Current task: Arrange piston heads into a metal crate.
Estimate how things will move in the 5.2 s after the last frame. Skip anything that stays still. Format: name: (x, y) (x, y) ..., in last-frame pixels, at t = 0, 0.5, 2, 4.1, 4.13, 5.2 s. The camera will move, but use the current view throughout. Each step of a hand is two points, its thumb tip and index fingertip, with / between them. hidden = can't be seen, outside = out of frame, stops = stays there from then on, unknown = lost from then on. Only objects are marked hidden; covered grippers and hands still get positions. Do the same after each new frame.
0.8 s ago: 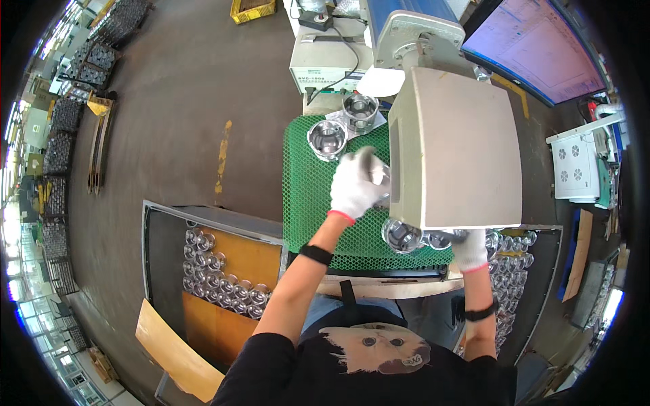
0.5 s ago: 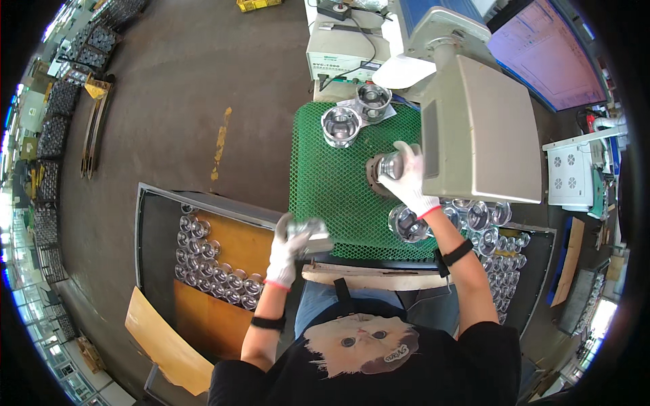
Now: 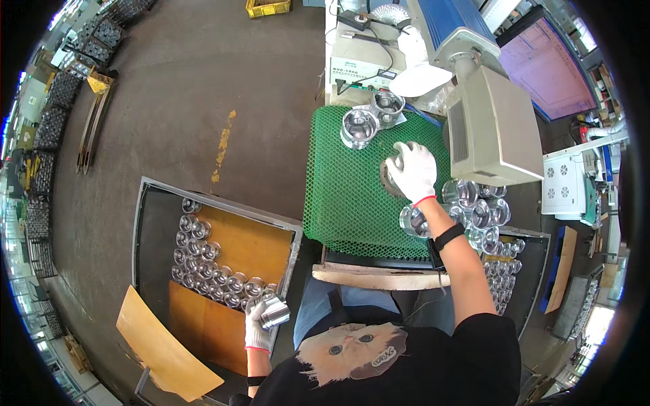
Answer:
shiny aluminium piston head: (272, 311) (318, 280) (339, 233) (344, 160) stops
shiny aluminium piston head: (415, 220) (415, 220) (415, 220) (357, 292) (369, 290) (331, 301)
left hand: (262, 302)/(265, 294) (316, 279)/(307, 252) (282, 275)/(293, 272) (341, 289)/(356, 260) (359, 290)/(370, 257) (299, 270)/(331, 266)
right hand: (388, 163)/(395, 146) (370, 271)/(368, 260) (329, 242)/(340, 235) (397, 277)/(378, 268) (408, 273)/(384, 265) (344, 290)/(339, 265)

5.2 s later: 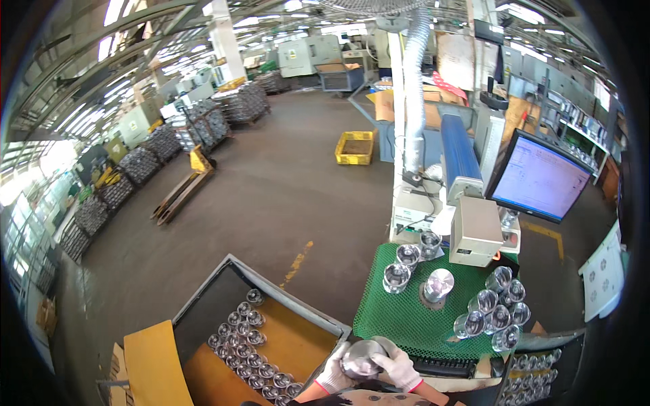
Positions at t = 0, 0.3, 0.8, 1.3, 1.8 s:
shiny aluminium piston head: (364, 359) (339, 332) (379, 331) (424, 350) (430, 349)
left hand: (344, 341)/(369, 345) (333, 322)/(362, 322) (359, 324)/(377, 331) (340, 324)/(344, 330) (267, 285)/(275, 289)
right hand: (375, 353)/(376, 339) (391, 342)/(390, 331) (367, 353)/(385, 316) (428, 352)/(427, 345) (435, 355)/(433, 347)

